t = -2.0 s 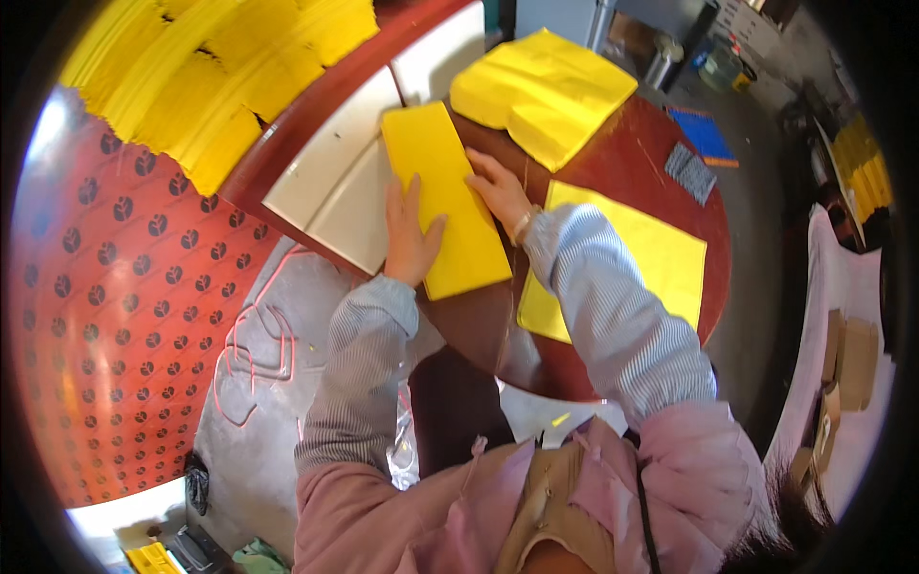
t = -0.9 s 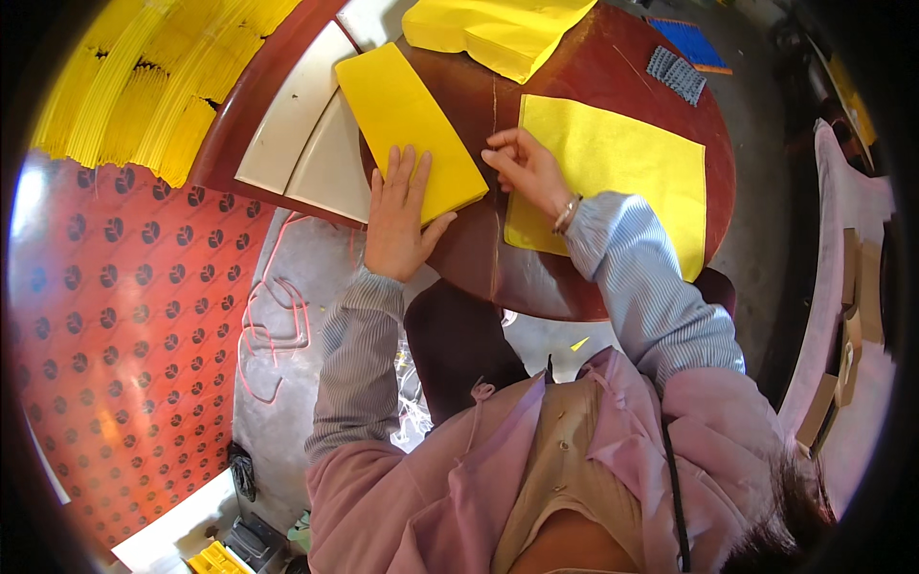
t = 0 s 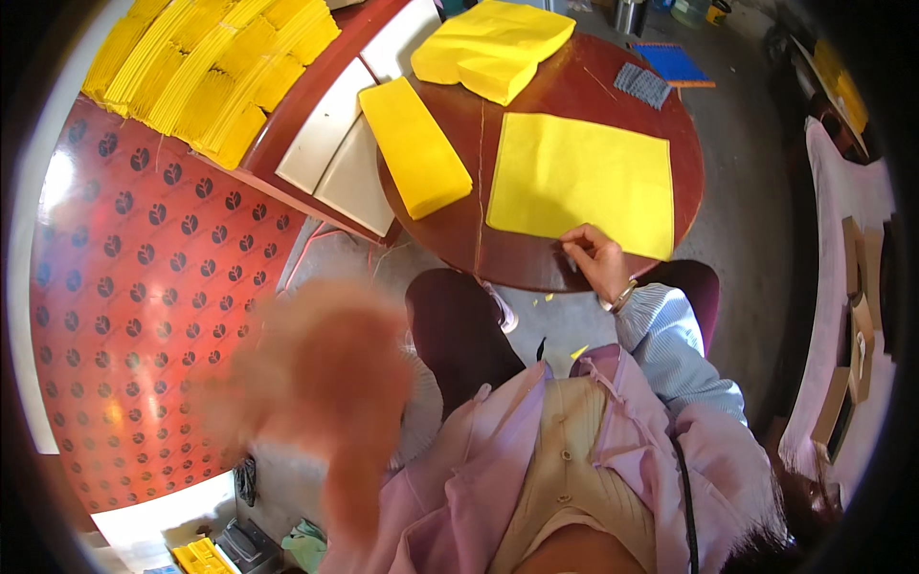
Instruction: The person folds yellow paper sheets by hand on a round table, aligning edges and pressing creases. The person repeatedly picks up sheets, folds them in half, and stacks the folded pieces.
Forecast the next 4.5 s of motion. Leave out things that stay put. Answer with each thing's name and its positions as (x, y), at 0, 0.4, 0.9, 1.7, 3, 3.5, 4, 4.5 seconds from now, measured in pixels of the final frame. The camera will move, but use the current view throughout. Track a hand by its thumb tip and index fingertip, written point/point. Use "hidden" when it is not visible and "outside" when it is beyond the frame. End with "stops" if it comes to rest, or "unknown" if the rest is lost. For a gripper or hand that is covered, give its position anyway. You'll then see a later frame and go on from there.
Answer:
left hand: (393, 389)/(325, 344) (546, 272)/(571, 257) (406, 180)/(439, 161) (420, 189)/(419, 169) (414, 182)/(425, 180) (421, 191)/(426, 177) (414, 197)/(415, 176) (407, 193)/(427, 178)
right hand: (561, 241)/(561, 234) (533, 236)/(533, 230) (473, 250)/(474, 252) (468, 253)/(471, 252) stops

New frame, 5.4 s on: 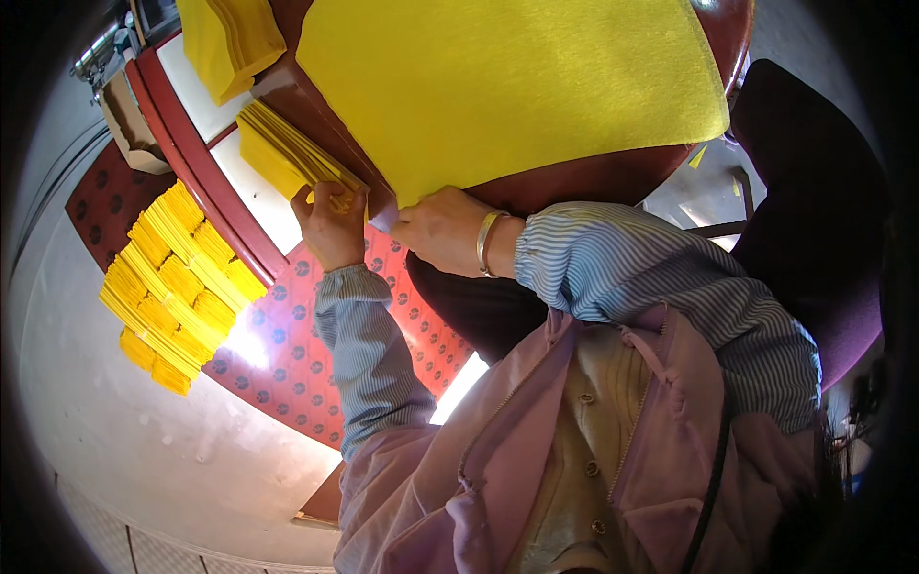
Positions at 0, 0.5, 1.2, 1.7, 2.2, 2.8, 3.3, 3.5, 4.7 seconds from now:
thin yellow paper sheet: (505, 77) (505, 77) (456, 29) outside (490, 28) (487, 54) outside outside (476, 44)
left hand: (362, 189)/(337, 190) (360, 190)/(337, 183) (490, 179)/(459, 163) (526, 181)/(495, 166) (508, 207)/(490, 196) (505, 225)/(487, 219) (502, 233)/(488, 228) (518, 230)/(503, 217) (470, 213)/(461, 199)
right hand: (420, 246)/(415, 238) (421, 244)/(417, 237) (696, 80)/(681, 39) unknown

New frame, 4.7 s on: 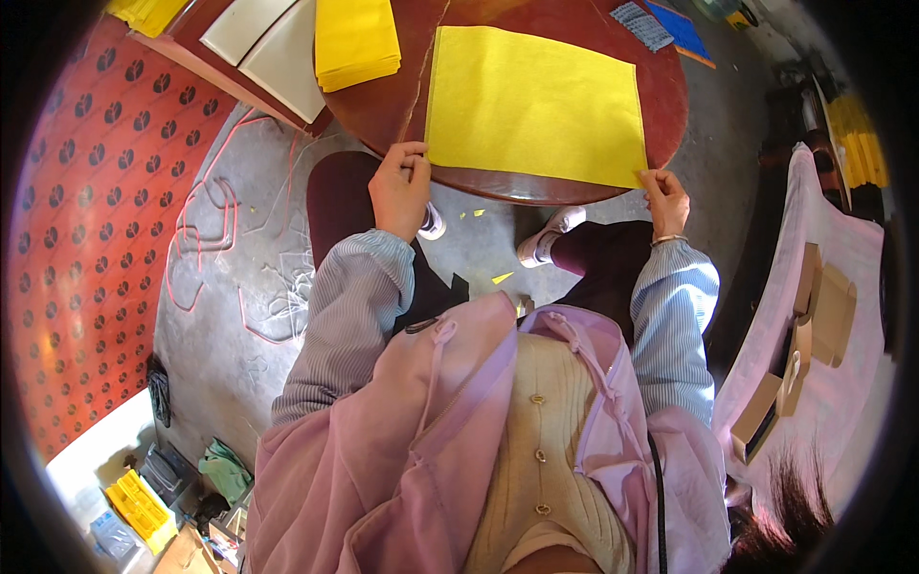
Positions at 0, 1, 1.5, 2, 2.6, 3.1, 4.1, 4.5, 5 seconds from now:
thin yellow paper sheet: (536, 106) (548, 105) (551, 103) (539, 102) (535, 105) (538, 114) (533, 127) (549, 133) (600, 112)
left hand: (424, 163)/(423, 151) (415, 135)/(414, 128) (424, 127)/(424, 120) (427, 143)/(428, 133) (438, 127)/(427, 115) (445, 144)/(443, 129) (450, 202)/(445, 203) (455, 197)/(456, 189) (483, 121)/(474, 97)
right hand: (643, 173)/(644, 173) (653, 168)/(648, 161) (655, 168)/(653, 161) (642, 175)/(652, 161) (640, 188)/(649, 175) (637, 191)/(655, 173) (633, 188)/(643, 170) (661, 161)/(671, 150) (647, 72)/(645, 44)

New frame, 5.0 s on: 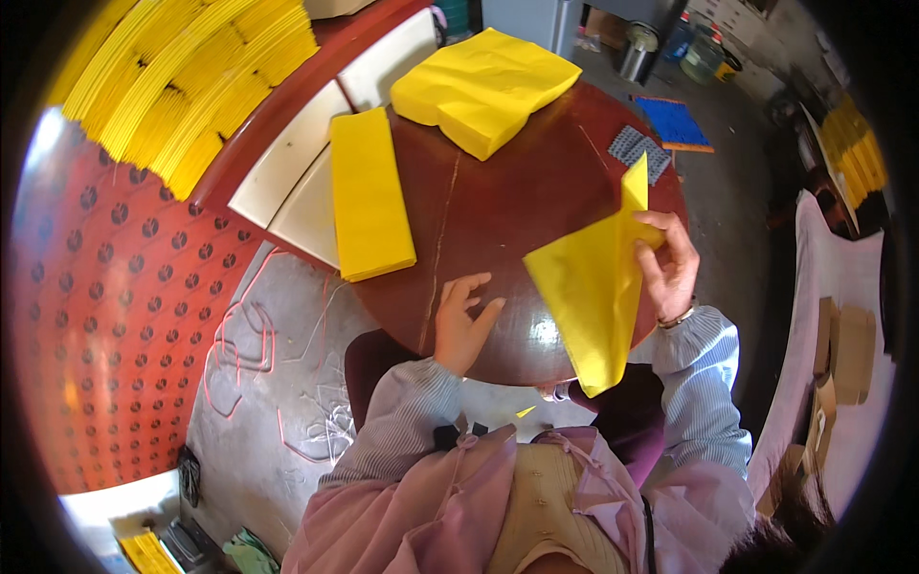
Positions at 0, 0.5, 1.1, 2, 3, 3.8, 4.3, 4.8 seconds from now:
thin yellow paper sheet: (599, 287) (410, 250) (368, 149) (406, 204) stops
left hand: (495, 306)/(485, 282) (453, 325)/(491, 304) (309, 246)/(288, 224) (290, 186)/(285, 165) (465, 121)/(456, 113) (464, 114)/(457, 115) (457, 107)/(455, 114) (449, 104)/(449, 112)
right hand: (641, 243)/(638, 214) (372, 53)/(364, 16) (497, 51)/(494, 40) (542, 237)/(541, 224) (534, 252)/(531, 246) (504, 141)/(490, 135) (494, 156)/(489, 134) (497, 129)/(494, 115)

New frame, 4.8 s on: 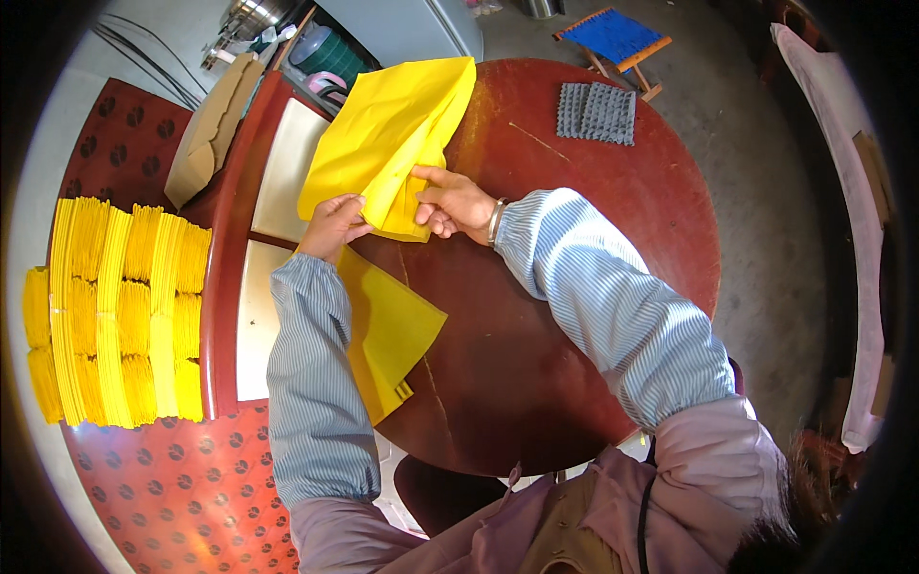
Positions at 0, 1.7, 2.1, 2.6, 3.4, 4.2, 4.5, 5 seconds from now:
bunch of yellow paper sheets: (388, 141) (357, 143) (336, 135) (594, 344) (599, 368) (593, 432) (585, 343) (592, 346)
left hand: (360, 195)/(369, 199) (353, 190)/(346, 188) (320, 208)/(315, 201) (546, 467)/(549, 458) (532, 460)/(561, 438) (443, 469)/(449, 443) (463, 324)/(473, 314) (552, 328)/(523, 286)
right hand: (419, 194)/(413, 173) (414, 93)/(423, 99) (399, 74)/(408, 68) (659, 362)/(658, 332) (709, 355)/(743, 289) (797, 296)/(778, 268) (682, 216)/(677, 216) (650, 281)/(647, 243)

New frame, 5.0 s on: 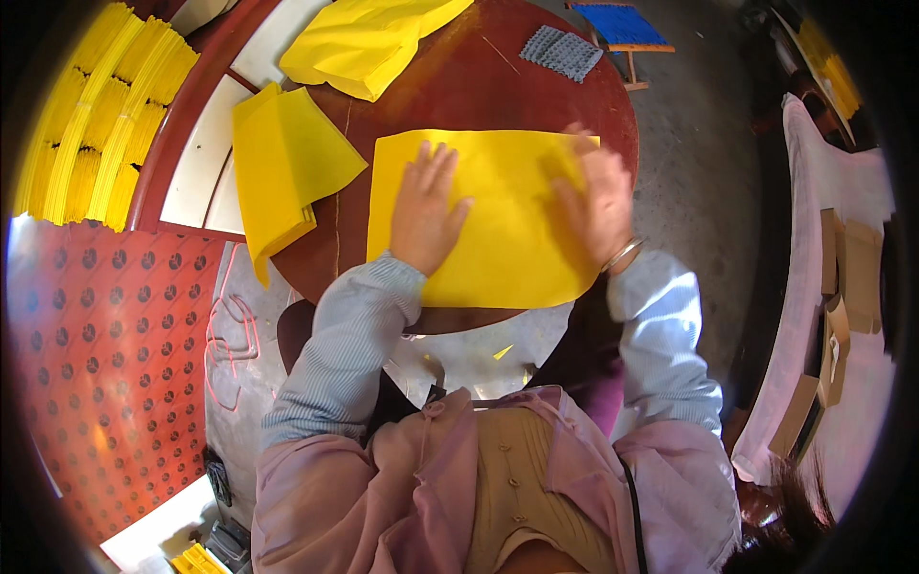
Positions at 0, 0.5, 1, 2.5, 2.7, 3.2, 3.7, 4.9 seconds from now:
thin yellow paper sheet: (287, 165) (287, 165) (287, 165) (489, 164) (492, 186) (486, 203) (482, 207) (472, 208)
bunch of yellow paper sheets: (491, 215) (485, 209) (475, 289) (475, 289) (475, 289) hidden hidden hidden
left hand: (459, 199)/(444, 150) (481, 203)/(461, 154) (391, 259)/(384, 235) (386, 241)/(392, 231) (395, 246)/(398, 236) (396, 266)/(390, 252) (377, 255)/(366, 236) (370, 270)/(364, 249)
right hand: (561, 186)/(565, 147) (507, 216)/(521, 160) (451, 185)/(447, 167) (593, 241)/(591, 223) (591, 254)/(588, 241) (595, 260)/(598, 244) (600, 259)/(609, 240) (578, 59)/(577, 43)

